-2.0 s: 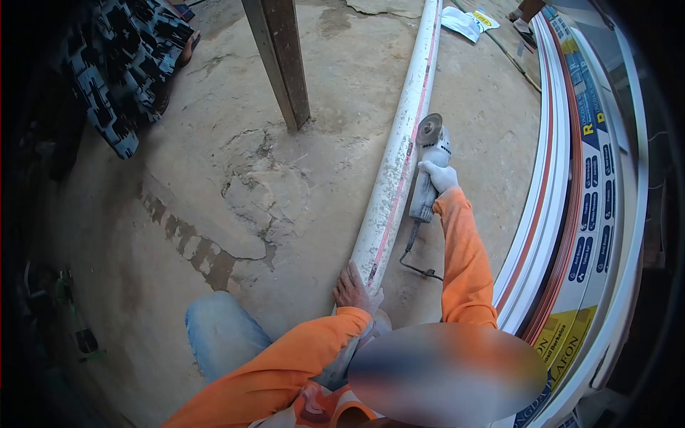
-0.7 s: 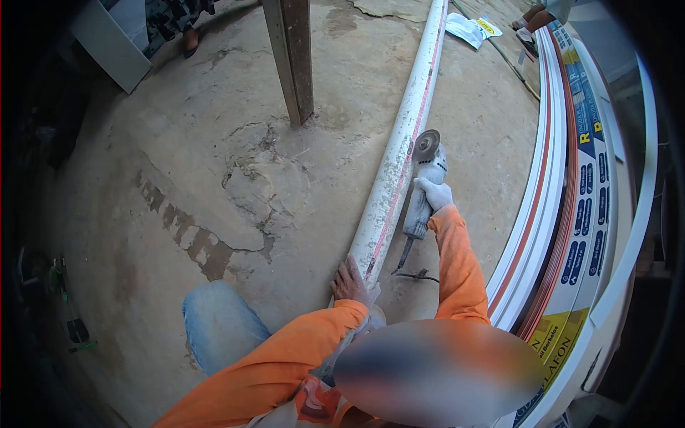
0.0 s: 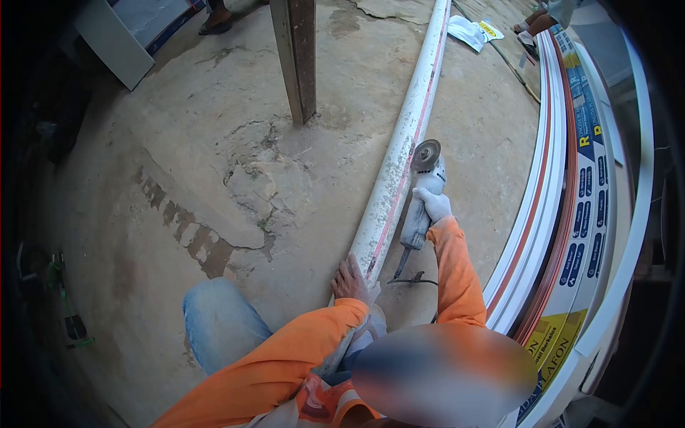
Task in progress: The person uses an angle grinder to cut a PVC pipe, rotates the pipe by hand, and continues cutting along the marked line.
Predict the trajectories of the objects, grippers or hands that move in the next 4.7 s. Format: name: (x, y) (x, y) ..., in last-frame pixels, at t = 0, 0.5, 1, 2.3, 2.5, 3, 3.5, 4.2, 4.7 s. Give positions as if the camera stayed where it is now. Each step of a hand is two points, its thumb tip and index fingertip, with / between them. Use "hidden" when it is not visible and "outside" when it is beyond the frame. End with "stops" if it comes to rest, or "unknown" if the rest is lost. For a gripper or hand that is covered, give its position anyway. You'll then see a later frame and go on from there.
grey corded angle grinder: (424, 194) (422, 201) (420, 208) (463, 221) (469, 251) (468, 270) (439, 281) (431, 311) (443, 315)
long white PVC pipe with red line: (396, 171) (396, 175) (395, 177) (393, 170) (360, 200) (295, 226) (372, 248) (314, 279) (314, 279)
left hand: (374, 280)/(349, 250) (374, 281)/(348, 250) (374, 281)/(349, 250) (373, 284)/(347, 251) (362, 322)/(330, 291) (340, 334)/(314, 297) (345, 333)/(318, 298) (389, 349)/(376, 311) (405, 360)/(399, 321)
right hand: (416, 187)/(419, 192) (414, 194)/(417, 198) (412, 201)/(415, 203) (460, 209)/(457, 212) (466, 240)/(466, 241) (468, 252)/(473, 252) (446, 272)/(431, 271) (435, 308)/(432, 296) (425, 332)/(451, 314)

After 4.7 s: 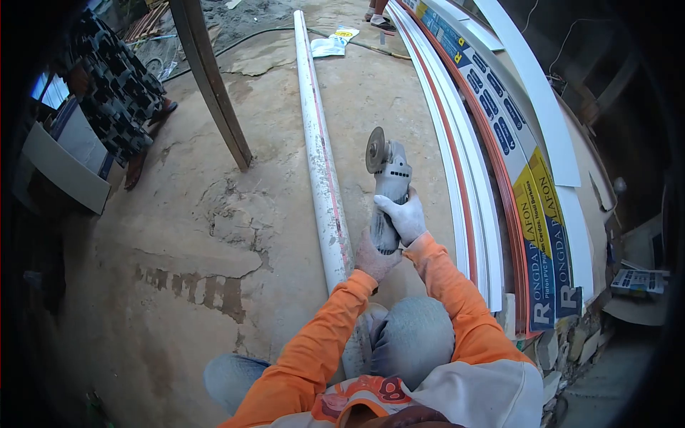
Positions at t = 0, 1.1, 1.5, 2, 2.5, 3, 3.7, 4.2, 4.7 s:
grey corded angle grinder: (391, 188) (317, 177) (244, 180) (244, 187) (271, 182) (303, 173) (352, 159) (346, 159) (331, 173)
left hand: (400, 248)/(375, 225) (347, 238)/(339, 202) (275, 224)/(287, 196) (267, 223)/(279, 206) (295, 221)/(296, 204) (335, 234)/(325, 196) (382, 244)/(361, 191) (381, 239)/(357, 190) (332, 231)/(339, 202)
right hand: (378, 194)/(393, 182) (321, 200)/(336, 189) (376, 246)/(377, 276) (471, 324)/(469, 340) (534, 427)/outside (402, 229)/(422, 209) (323, 202)/(344, 184) (324, 198)/(350, 180) (316, 213)/(344, 188)

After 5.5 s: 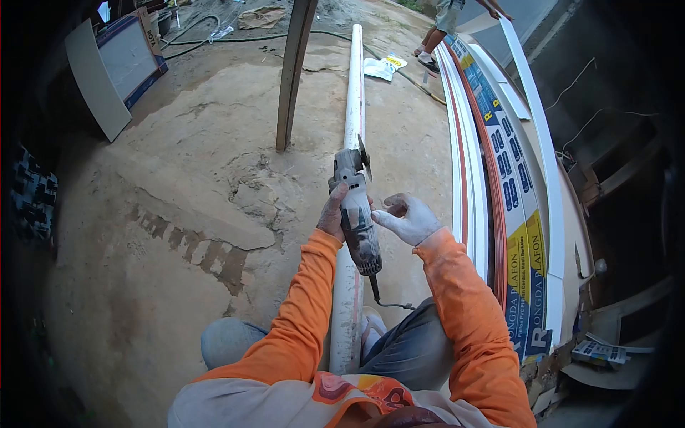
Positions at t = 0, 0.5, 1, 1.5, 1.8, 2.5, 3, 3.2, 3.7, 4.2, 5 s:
grey corded angle grinder: (356, 210) (372, 220) (381, 223) (382, 224) (382, 224) (381, 223) (381, 223) (382, 223) (382, 223) (383, 223) (386, 240)
left hand: (340, 178)/(360, 185) (364, 197)/(383, 200) (375, 205)/(394, 206) (376, 206)/(395, 206) (375, 206)/(394, 205) (375, 206)/(393, 202) (376, 205)/(395, 201) (378, 205)/(396, 201) (379, 207)/(396, 200) (380, 205)/(398, 201) (371, 201)/(402, 206)
right hand: (373, 215)/(387, 201) (439, 164)/(440, 160) (445, 163)/(434, 158) (443, 164)/(431, 159) (440, 165)/(429, 159) (407, 193)/(418, 161) (405, 193)/(418, 161) (406, 193)/(420, 160) (408, 194)/(420, 158) (407, 193)/(422, 157) (406, 212)/(407, 173)

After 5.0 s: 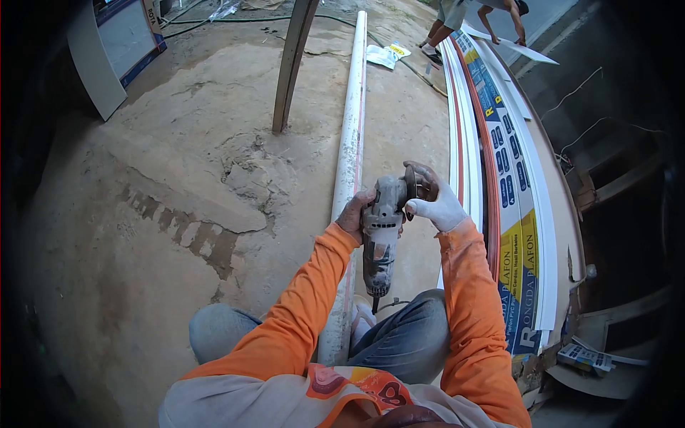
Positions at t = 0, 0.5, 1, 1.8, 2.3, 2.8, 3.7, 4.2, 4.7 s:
grey corded angle grinder: (383, 229) (389, 229) (395, 234) (399, 243) (398, 243) (399, 242) (395, 243) (398, 245) (404, 247)
left hand: (369, 188)/(401, 195) (379, 192)/(402, 197) (386, 195)/(405, 201) (392, 201)/(411, 210) (391, 203)/(411, 211) (393, 202)/(411, 209) (393, 202)/(407, 210) (396, 204)/(410, 210) (402, 208)/(416, 215)
right hand: (405, 201)/(409, 161) (430, 178)/(414, 166) (431, 172)/(413, 170) (430, 182)/(413, 177) (420, 181)/(408, 186) (420, 178)/(407, 189) (425, 168)/(402, 182) (425, 173)/(405, 184) (423, 178)/(408, 195)

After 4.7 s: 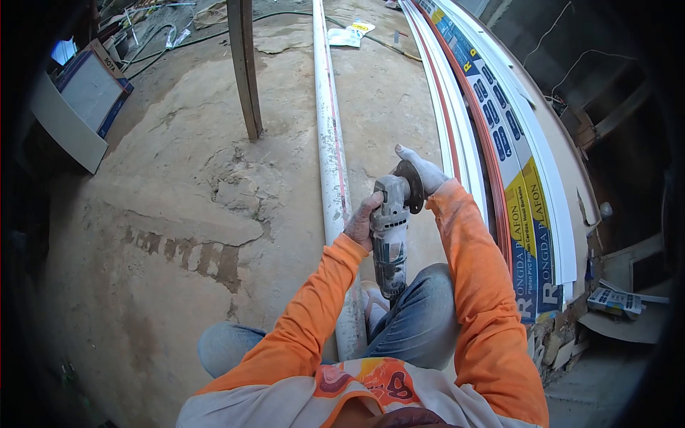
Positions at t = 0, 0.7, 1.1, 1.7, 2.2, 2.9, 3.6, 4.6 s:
grey corded angle grinder: (391, 228) (386, 225) (386, 223) (394, 229) (395, 229) (341, 193) (328, 201) (321, 198)
left hand: (375, 189)/(396, 191) (371, 183)/(391, 180) (368, 182)/(388, 179) (384, 184)/(398, 186) (387, 184)/(400, 185) (295, 161)/(313, 154) (308, 173)/(311, 172) (321, 175)/(297, 168)
right hand: (395, 152)/(387, 172) (397, 144)/(382, 143) (404, 140)/(380, 144) (410, 136)/(384, 152) (411, 136)/(385, 153) (351, 196)/(354, 194) (351, 186)/(353, 181) (339, 226)/(340, 192)

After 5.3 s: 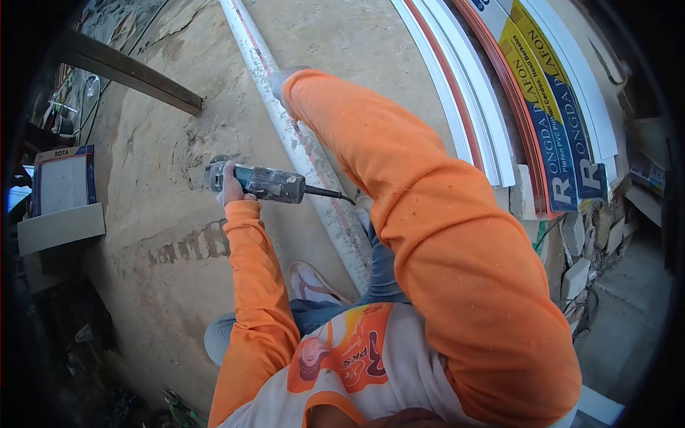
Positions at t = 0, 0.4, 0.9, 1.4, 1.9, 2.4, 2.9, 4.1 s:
grey corded angle grinder: (255, 182) (235, 198) (202, 230) (208, 205) (205, 213) (206, 209) (201, 143) (195, 154)
long white PVC pipe with red line: (296, 134) (284, 121) (272, 108) (253, 84) (255, 94) (230, 76) stops

